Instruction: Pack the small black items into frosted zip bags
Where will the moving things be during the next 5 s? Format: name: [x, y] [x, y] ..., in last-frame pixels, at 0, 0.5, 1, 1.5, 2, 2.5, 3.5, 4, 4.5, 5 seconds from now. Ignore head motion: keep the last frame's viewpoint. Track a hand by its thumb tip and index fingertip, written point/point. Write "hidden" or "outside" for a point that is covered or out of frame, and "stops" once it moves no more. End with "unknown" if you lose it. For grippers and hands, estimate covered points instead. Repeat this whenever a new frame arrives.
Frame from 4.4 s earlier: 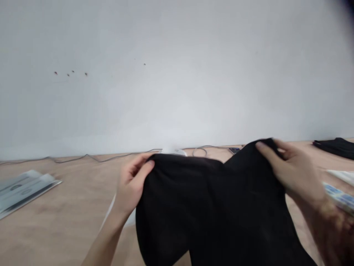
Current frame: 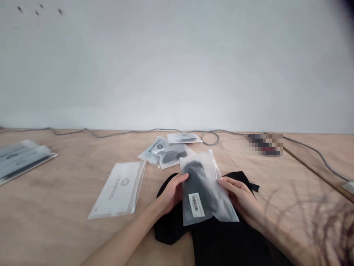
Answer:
frosted zip bag with barcode: [206, 189] [207, 190] [204, 186] [204, 187] [203, 188] [210, 199] [213, 200] [214, 200] [216, 199] [216, 196]
black fabric balaclava: [199, 189] [203, 189] [202, 189] [201, 190] [200, 189] [204, 197] [211, 197] [214, 196] [216, 194] [220, 190]
left hand: [188, 175]/[194, 176] [193, 190]/[194, 181] [198, 192]/[195, 182] [199, 195]/[201, 186] [199, 194]/[200, 185] [202, 194]/[201, 186] [202, 190]/[202, 188] [201, 186]/[202, 188] [202, 186]/[202, 190] [203, 189]/[203, 191]
right hand: [218, 182]/[221, 185] [223, 177]/[216, 175] [222, 177]/[219, 179] [222, 174]/[218, 175] [223, 174]/[218, 175] [219, 189]/[210, 186] [217, 194]/[209, 190] [221, 187]/[218, 184] [223, 183]/[222, 185] [228, 180]/[228, 181]

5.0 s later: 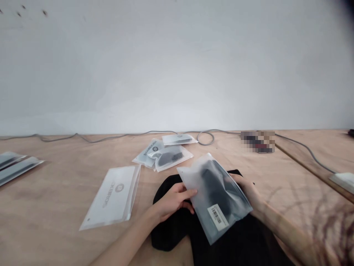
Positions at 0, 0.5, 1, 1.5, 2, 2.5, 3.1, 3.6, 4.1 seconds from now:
frosted zip bag with barcode: [213, 197] [204, 189] [111, 193] [112, 197] stops
black fabric balaclava: [217, 191] [223, 185] [228, 181] [223, 182] [208, 185] [208, 188] [208, 190] [211, 186] [207, 189]
left hand: [200, 190]/[200, 192] [191, 185]/[192, 183] [104, 175]/[107, 175] [186, 182]/[185, 175] [190, 181]/[189, 180] [190, 176]/[190, 170] [184, 170]/[183, 164] [188, 171]/[183, 161] [175, 160]/[184, 164]

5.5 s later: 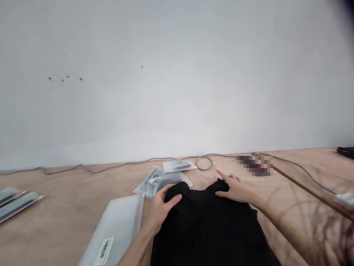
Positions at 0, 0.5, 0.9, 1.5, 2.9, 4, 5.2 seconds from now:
black fabric balaclava: [202, 214] [201, 214] hidden [207, 249] outside stops
frosted zip bag: [174, 180] [174, 180] [174, 180] [174, 180] [173, 184] [204, 251] [221, 235]
black fabric balaclava: [171, 180] [171, 180] [171, 180] [171, 180] [170, 185] [204, 260] [218, 235]
left hand: [182, 193]/[179, 186] [160, 181]/[161, 174] [145, 185]/[145, 172] [167, 205]/[170, 191] [191, 198]/[195, 193] [200, 211]/[202, 214] [197, 212]/[198, 217]
right hand: [219, 191]/[217, 180] [241, 177]/[244, 176] [267, 179]/[257, 172] [236, 205]/[231, 197] outside/[223, 237] [216, 203]/[215, 226] unknown

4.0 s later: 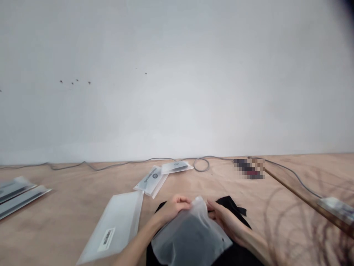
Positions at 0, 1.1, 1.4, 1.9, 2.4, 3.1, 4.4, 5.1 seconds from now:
frosted zip bag: [191, 236] [214, 230] [219, 216] [197, 199] [197, 206] [203, 214] [200, 211] [118, 225]
black fabric balaclava: [191, 242] [212, 230] [214, 218] [194, 199] [194, 210] [200, 213] [214, 209] [213, 212]
left hand: [193, 207]/[194, 209] [190, 208]/[191, 212] [186, 202]/[191, 206] [165, 183]/[179, 183] [186, 198]/[189, 194] [191, 209]/[195, 203] [191, 207]/[193, 200] [110, 213]/[107, 201]

